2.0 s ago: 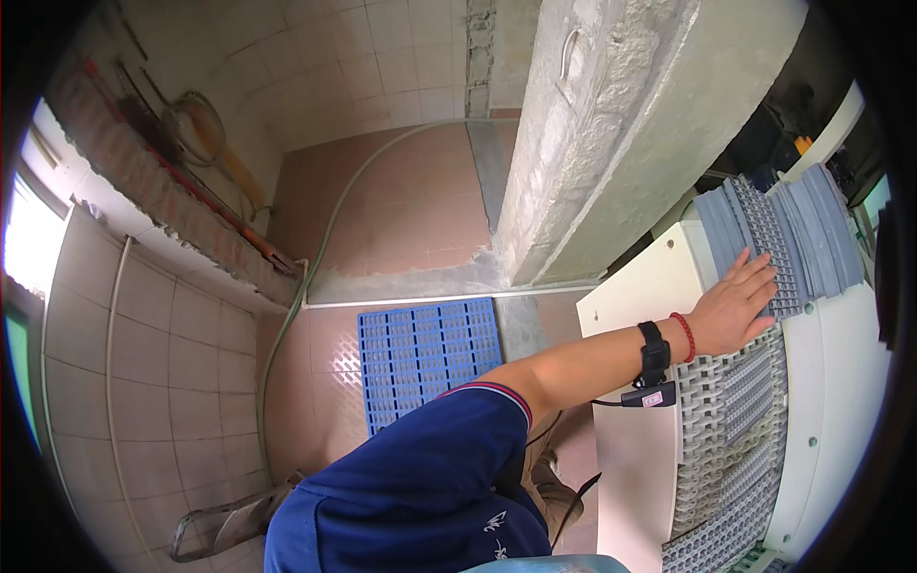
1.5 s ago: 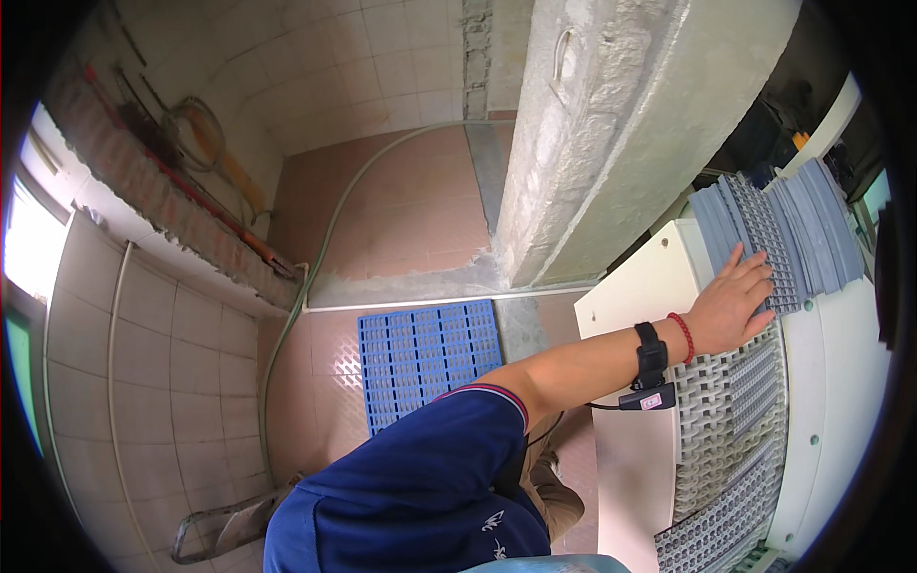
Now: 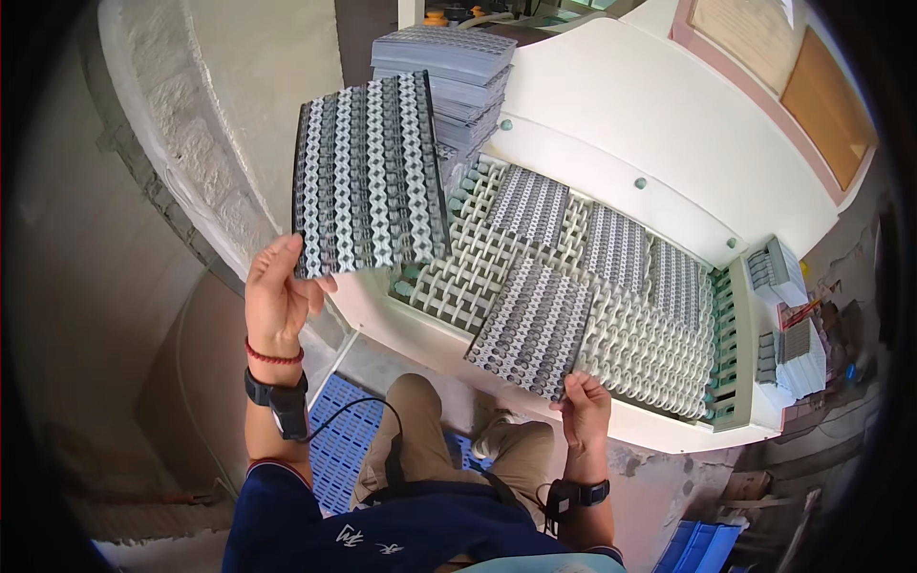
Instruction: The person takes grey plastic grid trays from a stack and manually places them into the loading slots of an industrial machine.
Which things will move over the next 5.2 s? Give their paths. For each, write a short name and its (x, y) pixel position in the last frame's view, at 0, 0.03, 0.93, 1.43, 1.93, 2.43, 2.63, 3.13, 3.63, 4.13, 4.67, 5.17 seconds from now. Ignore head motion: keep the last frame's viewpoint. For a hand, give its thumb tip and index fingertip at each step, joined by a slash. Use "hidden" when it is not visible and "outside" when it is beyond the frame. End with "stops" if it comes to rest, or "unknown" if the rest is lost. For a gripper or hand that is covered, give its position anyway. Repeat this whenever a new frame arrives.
grey grid tray: (368, 175) (379, 186) (541, 293) (547, 270) (582, 214) stops
grey grid tray: (530, 327) (527, 322) (624, 337) (631, 302) stops
grey grid tray: hidden hidden hidden (681, 357) (696, 301) stops
grey grid tray: hidden hidden hidden hidden hidden (665, 335) (688, 354) (689, 372) (686, 373) (691, 370) (610, 363) (564, 352)
grey grid tray: hidden hidden (382, 160) (382, 160) (382, 160) (382, 160) (382, 160) (376, 159) (364, 158) (407, 192) (524, 350) (531, 347)
left hand: (290, 238)/(316, 245) (295, 250)/(323, 258) (519, 335)/(510, 319) (502, 326)/(496, 290) (494, 321)/(489, 285) (494, 321)/(482, 287) (505, 322)/(498, 289) (395, 197)/(381, 183) (325, 193)/(331, 205) (338, 251)/(354, 258) (480, 393)/(488, 399) (480, 381)/(492, 384)
right hand: (572, 376)/(570, 373) (566, 370)/(563, 367) (625, 378)/(620, 380) (699, 392)/(706, 387) (612, 367)/(632, 370) (669, 401)/(667, 405) (681, 423)/(678, 425) (677, 428)/(673, 429) (673, 429)/(669, 430) (677, 434)/(672, 434) (605, 421)/(606, 424) (567, 403)/(571, 405)

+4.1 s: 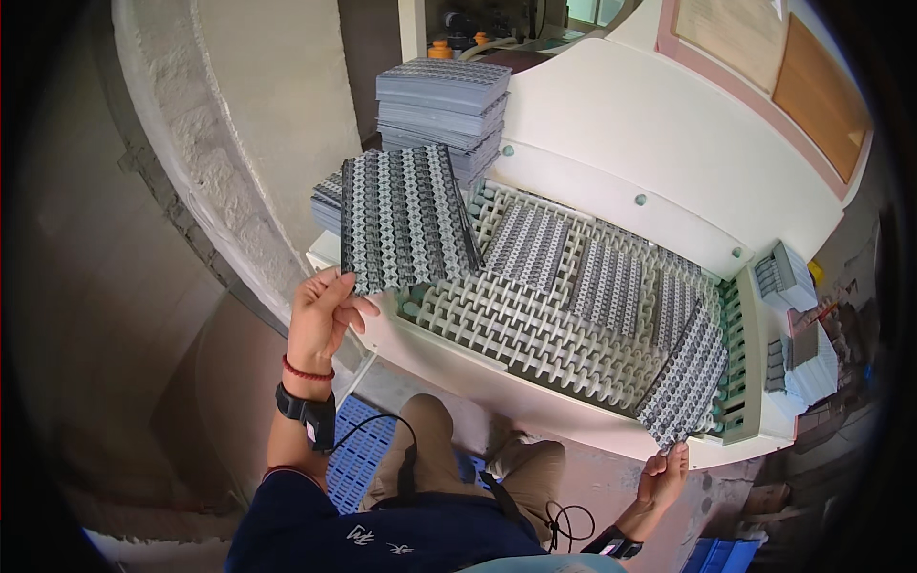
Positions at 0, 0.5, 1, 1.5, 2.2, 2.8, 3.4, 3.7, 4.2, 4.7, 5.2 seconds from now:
grey grid tray: (683, 378) (611, 367) (558, 361) (563, 352) (612, 349) (677, 360) (697, 341) stops
grey grid tray: (407, 218) (524, 365) (530, 362) (514, 337) (504, 305) (514, 294) (523, 280) (531, 274) (545, 222) stops
grey grid tray: hidden hidden hidden hidden (604, 347) (625, 318) stops
grey grid tray: hidden hidden hidden hidden hidden hidden hidden hidden (600, 344) (620, 372) (612, 371)
left hand: (344, 272)/(360, 278) (482, 407)/(489, 413) (482, 396)/(494, 399) (491, 391)/(494, 389) (451, 318)/(448, 316) (538, 349)/(518, 297) (535, 320)/(507, 260) (535, 298)/(499, 238) (589, 410)/(593, 343) (483, 257)/(459, 217) (351, 218)/(320, 211)
right hand: (682, 446)/(677, 447) (606, 435)/(608, 438) (568, 418)/(574, 419) (573, 420)/(581, 422) (637, 400)/(633, 406) (686, 410)/(693, 410) (666, 426)/(665, 431) (663, 429)/(661, 436) (603, 406)/(590, 408) (622, 407)/(617, 418) (616, 412)/(614, 424)

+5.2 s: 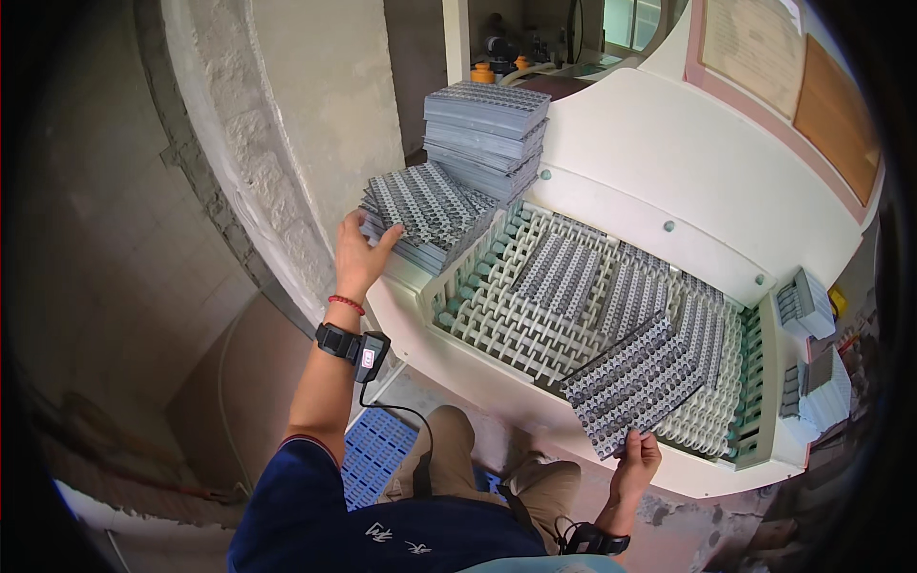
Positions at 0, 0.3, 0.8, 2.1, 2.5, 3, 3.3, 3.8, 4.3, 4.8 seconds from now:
grey grid tray: (632, 384) (634, 388) (663, 401) (636, 319) stops
grey grid tray: (420, 202) (413, 196) (529, 317) (547, 298) stops
grey grid tray: hidden hidden (431, 204) (431, 204) (425, 205) (568, 317) (623, 378) (710, 373) (703, 304) (703, 304)
left hand: (397, 228)/(368, 219) (372, 224)/(378, 232) (449, 344)/(452, 352) (499, 330)/(497, 292) (414, 258)/(413, 233) (491, 373)/(504, 374) (544, 428)/(561, 426) (457, 289)/(448, 253) (440, 254)/(423, 235) (440, 250)/(403, 241)
right hand: (634, 431)/(631, 442) (640, 432)/(633, 444) (675, 446)/(663, 460) (614, 427)/(637, 416) (619, 431)/(632, 424) (634, 438)/(619, 426) (644, 435)/(640, 430) (727, 418)/(730, 415) (696, 428)/(698, 428) (685, 437)/(685, 439)

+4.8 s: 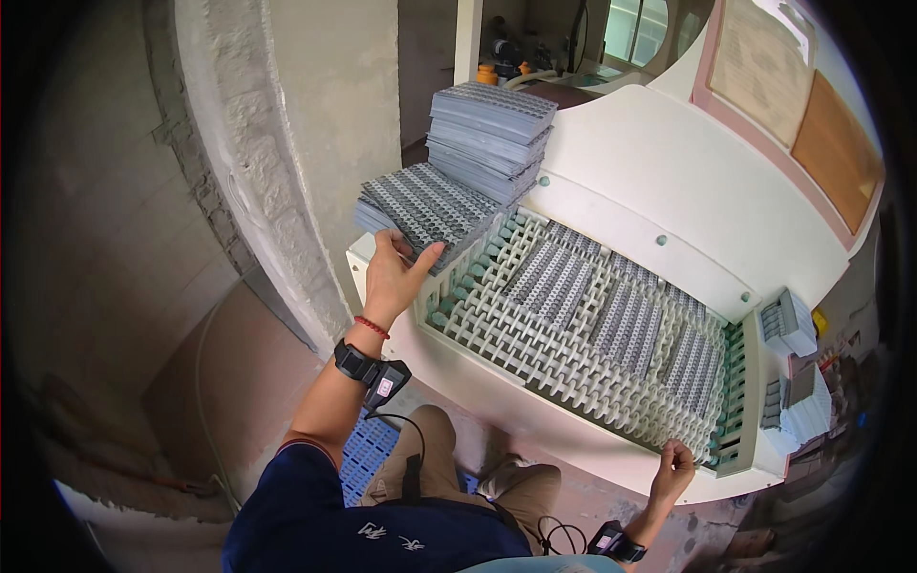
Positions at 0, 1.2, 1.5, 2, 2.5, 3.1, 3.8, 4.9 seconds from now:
grey grid tray: (427, 205) (527, 317) (550, 383) (551, 379) (534, 336) (539, 324) (543, 294) (543, 294)
grey grid tray: hidden hidden hidden hidden (616, 366) (656, 287) stops
grey grid tray: hidden hidden hidden hidden (621, 370) (678, 395) (692, 348) (692, 348)
left hand: (440, 249)/(402, 239) (451, 358)/(464, 358) (486, 406)/(494, 408) (486, 398)/(490, 404) (481, 359)/(479, 361) (509, 372)/(512, 340) (509, 347)/(510, 320) (504, 329)/(499, 310)
right hand: (669, 443)/(669, 446) (602, 450)/(600, 448) (570, 445)/(567, 444) (565, 433)/(563, 441) (621, 428)/(615, 434) (694, 448)/(700, 450) (619, 399)/(637, 391) (643, 432)/(656, 426)

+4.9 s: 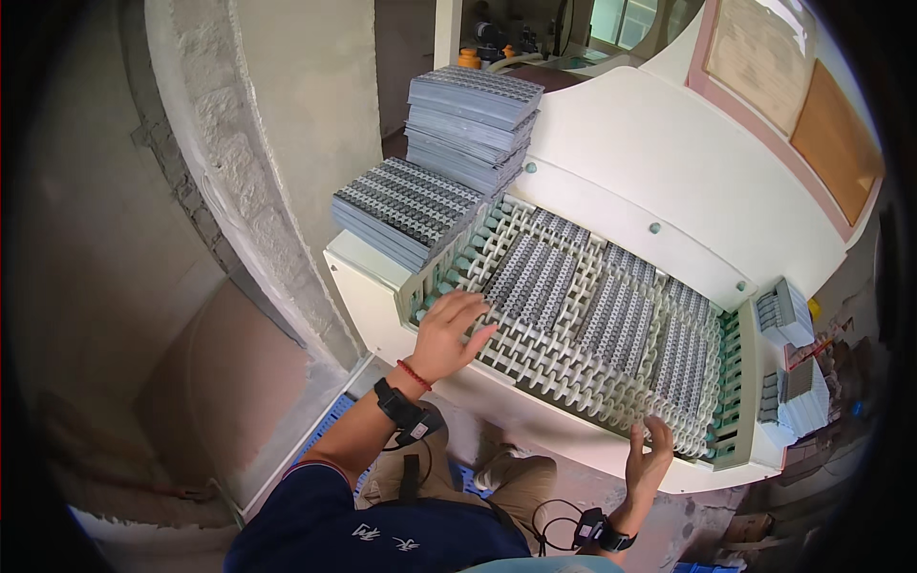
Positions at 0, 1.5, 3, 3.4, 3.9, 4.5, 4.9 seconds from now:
grey grid tray: (407, 199) (505, 300) (525, 334) (542, 322) (549, 300) stops
grey grid tray: hidden hidden (617, 369) (632, 349) stops
grey grid tray: hidden hidden (628, 375) (679, 395) (704, 376) stops
left hand: (492, 327)/(486, 307) (425, 348)/(436, 353) (469, 361)/(461, 362) (490, 363)/(488, 331) (492, 353)/(495, 325) (483, 339)/(481, 308) (422, 244)/(414, 233)
right hand: (638, 427)/(651, 420) (612, 447)/(616, 442) (622, 425)/(615, 430) (687, 444)/(683, 448) (643, 431)/(668, 419) (648, 445)/(655, 440) (651, 451)/(653, 454)

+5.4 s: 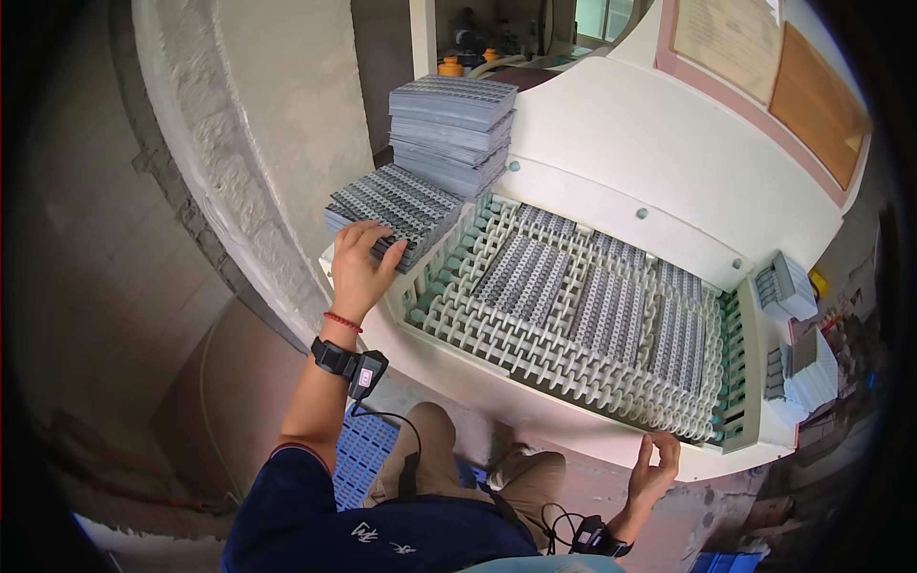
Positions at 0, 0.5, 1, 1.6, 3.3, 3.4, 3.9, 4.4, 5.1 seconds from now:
grey grid tray: (396, 205) (392, 203) (384, 199) (387, 236) (503, 324) (500, 318) (502, 303) stops
grey grid tray: hidden hidden hidden (398, 240) (598, 365) (594, 359) (601, 345) stops
left hand: (402, 247)/(387, 232) (382, 247)/(365, 227) (344, 231)/(362, 233) (322, 286)/(340, 289) (468, 375)/(485, 351) (467, 364)/(483, 345) (420, 255)/(408, 230) (416, 250)/(409, 237) (131, 439)/(73, 237)
right hand: (649, 438)/(653, 440) (650, 441)/(653, 441) (645, 439)/(648, 439) (637, 441)/(641, 439) (580, 426)/(609, 403) (583, 417)/(608, 398) (617, 422)/(626, 418) (616, 428)/(621, 427) (621, 430)/(623, 434)

